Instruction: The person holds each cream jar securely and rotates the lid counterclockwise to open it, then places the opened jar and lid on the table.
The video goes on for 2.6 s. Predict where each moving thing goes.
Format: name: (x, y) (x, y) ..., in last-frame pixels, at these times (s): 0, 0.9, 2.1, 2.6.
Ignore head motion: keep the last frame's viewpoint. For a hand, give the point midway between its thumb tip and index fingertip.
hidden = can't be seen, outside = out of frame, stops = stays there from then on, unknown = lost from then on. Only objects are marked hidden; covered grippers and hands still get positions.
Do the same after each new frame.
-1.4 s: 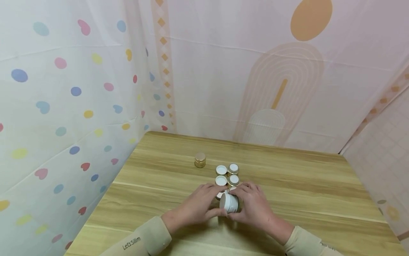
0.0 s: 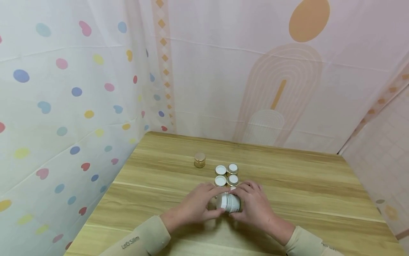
large white lid: (222, 202) (215, 208) (218, 207) (218, 207)
left hand: (218, 198) (204, 213) (206, 213) (202, 188)
right hand: (222, 202) (226, 208) (222, 212) (225, 202)

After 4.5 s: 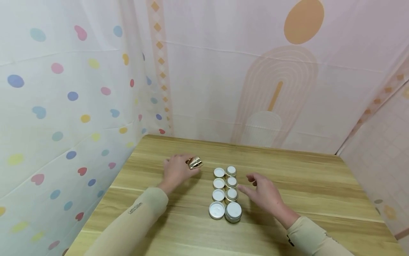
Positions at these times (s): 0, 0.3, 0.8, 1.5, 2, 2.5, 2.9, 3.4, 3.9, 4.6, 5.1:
small gold cream jar with white inner seal: (192, 164) (211, 174) (215, 180) (215, 180) (216, 181) (218, 183) (217, 183) (218, 184) (214, 180) (194, 174) (192, 180)
gold lid with white lining: (197, 162) (217, 172) (221, 178) (222, 179) (223, 179) (224, 181) (224, 182) (226, 182) (230, 181) (208, 177) (205, 184)
left hand: (189, 163) (205, 173) (212, 179) (212, 180) (212, 181) (213, 183) (212, 183) (214, 183) (208, 179) (187, 175) (185, 183)
right hand: (232, 180) (220, 173) (214, 178) (214, 179) (215, 178) (215, 179) (214, 181) (211, 183) (217, 181) (196, 174) (192, 180)

